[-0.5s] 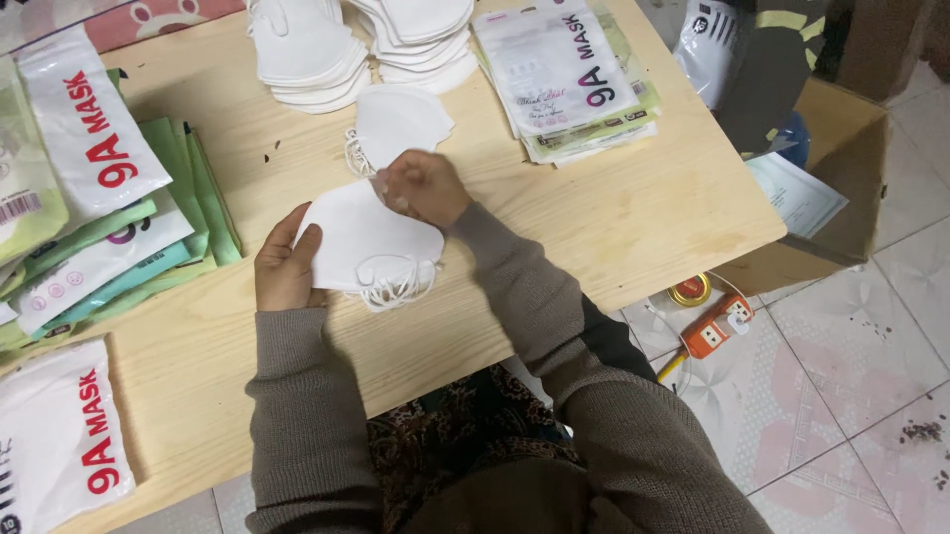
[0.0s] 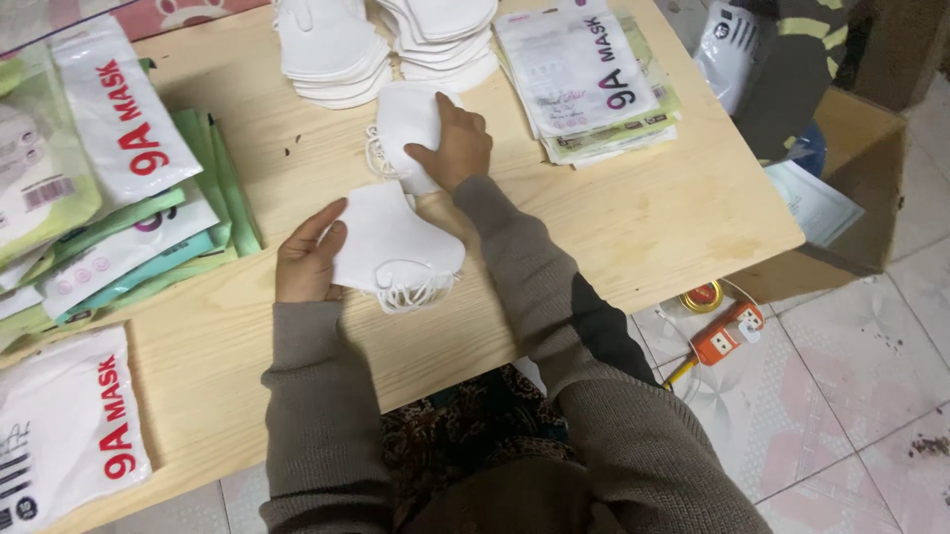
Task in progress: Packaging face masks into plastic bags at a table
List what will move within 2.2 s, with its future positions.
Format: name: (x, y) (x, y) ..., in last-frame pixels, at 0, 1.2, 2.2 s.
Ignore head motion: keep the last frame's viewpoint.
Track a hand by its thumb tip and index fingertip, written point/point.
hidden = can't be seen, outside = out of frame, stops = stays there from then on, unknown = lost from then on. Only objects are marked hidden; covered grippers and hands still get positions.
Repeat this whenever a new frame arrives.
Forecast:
small bunch of white folded face masks: (414, 131) (413, 155) (380, 252)
right hand: (406, 148)/(441, 92) (451, 145)/(453, 102) (391, 212)/(369, 190)

